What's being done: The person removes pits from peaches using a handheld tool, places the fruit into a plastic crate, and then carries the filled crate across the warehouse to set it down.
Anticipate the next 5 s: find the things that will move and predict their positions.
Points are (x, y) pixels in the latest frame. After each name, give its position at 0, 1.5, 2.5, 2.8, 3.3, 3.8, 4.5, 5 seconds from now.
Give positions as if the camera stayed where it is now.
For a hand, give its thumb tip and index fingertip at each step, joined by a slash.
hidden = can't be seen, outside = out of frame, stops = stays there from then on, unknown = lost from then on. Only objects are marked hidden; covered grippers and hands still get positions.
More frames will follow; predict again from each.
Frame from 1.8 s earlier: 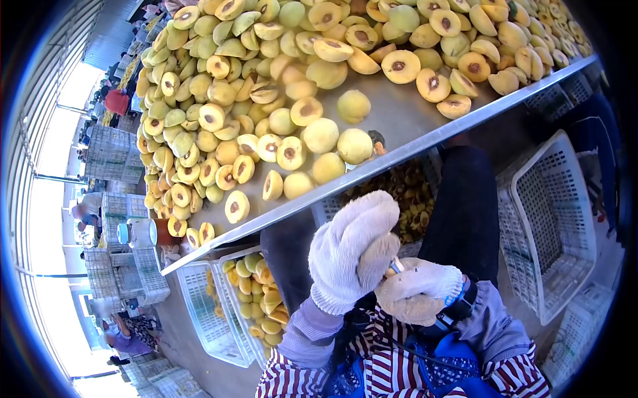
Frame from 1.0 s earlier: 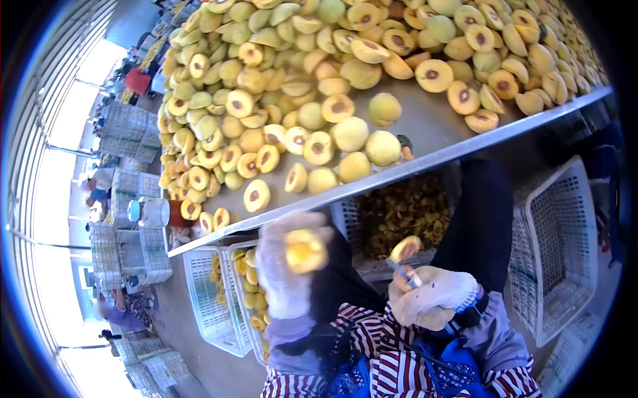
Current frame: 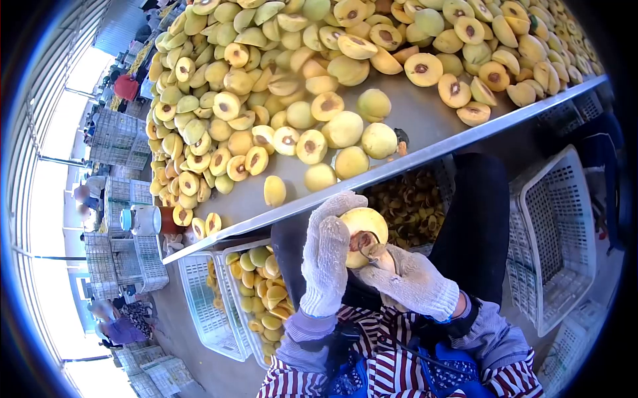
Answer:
wooden-handled pitting tool: (380, 257) (400, 254) (425, 268) (422, 262) (431, 266) (392, 269) (390, 252) (395, 258)
yellow peach half: (363, 235) (391, 230) (423, 239) (433, 243) (356, 234) hidden hidden hidden
yellow peach half: (274, 190) (274, 190) (274, 190) (274, 190) (274, 190) (274, 190) (364, 224) (392, 239)
left hand: (333, 225)/(347, 201) (373, 242)/(370, 195) (442, 242)/(445, 206) (413, 220)/(438, 206) (312, 210)/(352, 189) (263, 225)/(246, 212) (325, 202)/(349, 184) (355, 237)/(371, 198)
right hand: (361, 277)/(369, 270) (381, 272)/(380, 281) (417, 275)/(436, 294) (417, 276)/(440, 301) (428, 286)/(436, 295) (382, 292)/(391, 309) (372, 273)/(369, 263) (377, 277)/(375, 275)

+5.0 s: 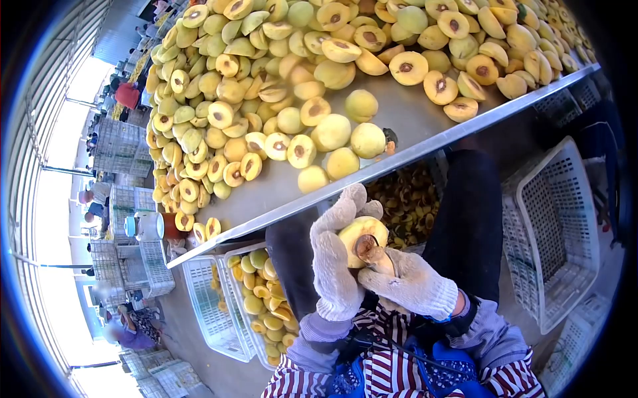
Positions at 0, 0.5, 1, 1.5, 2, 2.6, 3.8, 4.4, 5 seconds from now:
wooden-handled pitting tool: (378, 258) (386, 262) (395, 270) (387, 285) (373, 266) (380, 255) (387, 253) (389, 267) (400, 275)
yellow peach half: (363, 240) (382, 240) (366, 244) (350, 248) hidden hidden hidden hidden hidden
yellow peach half: (312, 179) (312, 179) (312, 179) (312, 179) (314, 177) (294, 177) (362, 232) (383, 243) (275, 253)
left hand: (328, 238)/(348, 201) (384, 219)/(396, 212) (399, 238)/(398, 217) (311, 218)/(350, 213) (310, 182)/(293, 180) (282, 171)/(291, 149) (331, 212)/(356, 191) (365, 226)/(383, 214) (257, 239)/(274, 230)
right hand: (358, 277)/(360, 274) (366, 281)/(376, 288) (384, 287)/(399, 309) (382, 305)/(381, 313) (362, 292)/(372, 292) (364, 273)/(373, 272) (371, 268)/(376, 259) (372, 287)/(381, 300) (393, 308)/(400, 315)

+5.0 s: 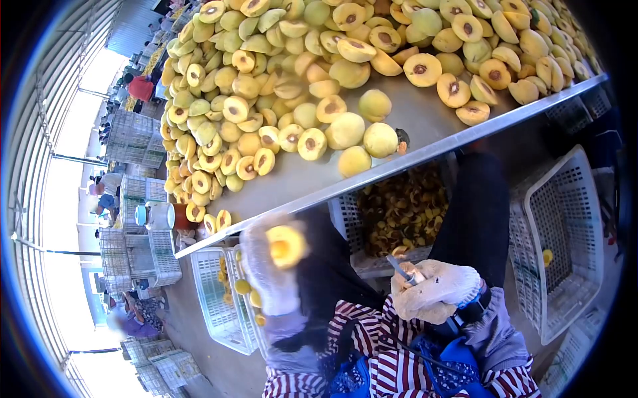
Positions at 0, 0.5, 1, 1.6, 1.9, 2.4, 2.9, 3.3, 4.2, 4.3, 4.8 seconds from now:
wooden-handled pitting tool: (406, 273) (394, 254) (391, 249) (397, 253) (400, 255) (401, 252) (410, 250) (411, 255) (413, 266) (410, 267) (406, 255)
yellow peach half: (312, 144) (317, 139) (379, 222) (398, 226) (387, 229) (397, 229) (414, 226) (396, 230) (422, 244) (418, 245) (282, 263)
left hand: (268, 231)/(285, 223) (329, 150)/(303, 128) (342, 193)/(385, 188) (385, 203)/(399, 196) (385, 225)/(387, 200) (391, 211)/(395, 200) (409, 208)/(409, 196) (418, 233)/(406, 202) (395, 229)/(429, 215) (380, 219)/(427, 215) (249, 245)/(288, 228)
right hand: (397, 306)/(403, 313) (380, 279)/(387, 284) (371, 267)/(373, 261) (378, 266)/(381, 268) (383, 273)/(388, 282) (387, 270)/(398, 291) (398, 267)/(416, 291) (399, 270)/(416, 297) (408, 282)/(425, 301) (408, 283)/(426, 298) (410, 271)/(417, 282)

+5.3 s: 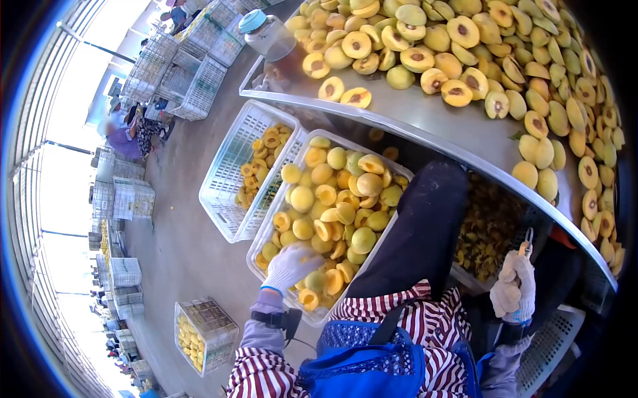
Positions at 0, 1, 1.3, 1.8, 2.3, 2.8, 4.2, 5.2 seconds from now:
wooden-handled pitting tool: (525, 247) (550, 189) (551, 187) (549, 186) (550, 185) (550, 186) (510, 153) (510, 153)
left hand: (317, 253)/(311, 241) (374, 176)/(363, 150) (376, 206)/(371, 185) (316, 194)/(300, 187) (332, 174)/(322, 159) (297, 214)/(280, 198) (379, 168)/(371, 146) (436, 124)/(427, 130)
right hand: (524, 255)/(514, 276) (543, 189)/(537, 208) (543, 189)/(536, 209) (542, 188)/(535, 209) (543, 190)/(536, 211) (542, 191)/(537, 211) (549, 216)/(544, 211) (443, 266)/(446, 261)

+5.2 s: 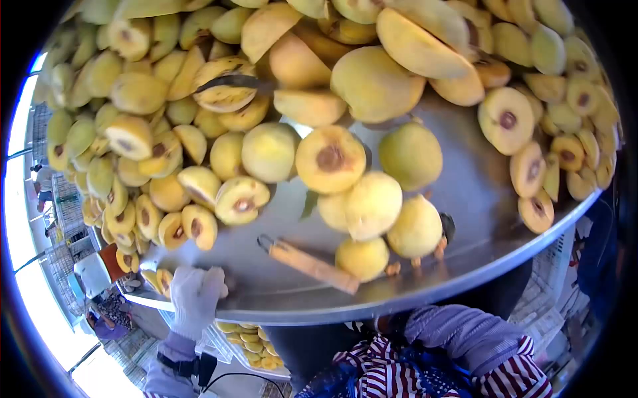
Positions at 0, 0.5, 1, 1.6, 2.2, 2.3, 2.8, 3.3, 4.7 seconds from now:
white plastic crate of pitted peaches: (251, 344) (251, 344) (251, 344) (251, 344) (251, 344) (251, 344) (251, 344) (251, 344) (297, 343)
wooden folding stool with woven seat: hidden (393, 349) (385, 354) (390, 335) (400, 324) (400, 324) (392, 342) stops
left hand: (217, 276)/(216, 292) (216, 276)/(216, 285) (219, 278)/(218, 287) (216, 278)/(208, 289) (212, 279)/(209, 284) (210, 280)/(210, 285) (202, 292)/(210, 291) (209, 297)/(212, 290) (273, 318)/(263, 307)
right hand: (357, 318)/(361, 304) (359, 325)/(363, 308) (387, 346)/(392, 332) (389, 320)/(396, 301) (396, 314)/(406, 296) (396, 314)/(407, 295) (316, 389)/(323, 382) (287, 383)/(291, 383) (308, 381)/(307, 379)

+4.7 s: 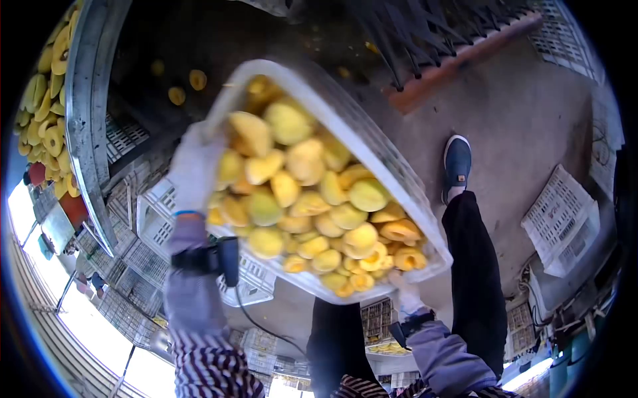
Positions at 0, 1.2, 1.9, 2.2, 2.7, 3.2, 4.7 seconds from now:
white plastic crate of pitted peaches: (317, 189) (334, 223) (338, 215) (326, 220) (326, 220) (326, 220) (313, 220)
left hand: (222, 128)/(209, 127) (256, 173)/(247, 171) (265, 184)/(239, 162) (344, 214)/(314, 186) (295, 235)/(254, 222) (354, 278)/(345, 267) (272, 174)/(233, 152)
right hand: (390, 275)/(388, 271) (414, 277)/(416, 274) (415, 281)/(414, 282) (395, 302)/(397, 308) (400, 262)/(400, 261) (379, 281)/(383, 260) (310, 132)/(320, 110)

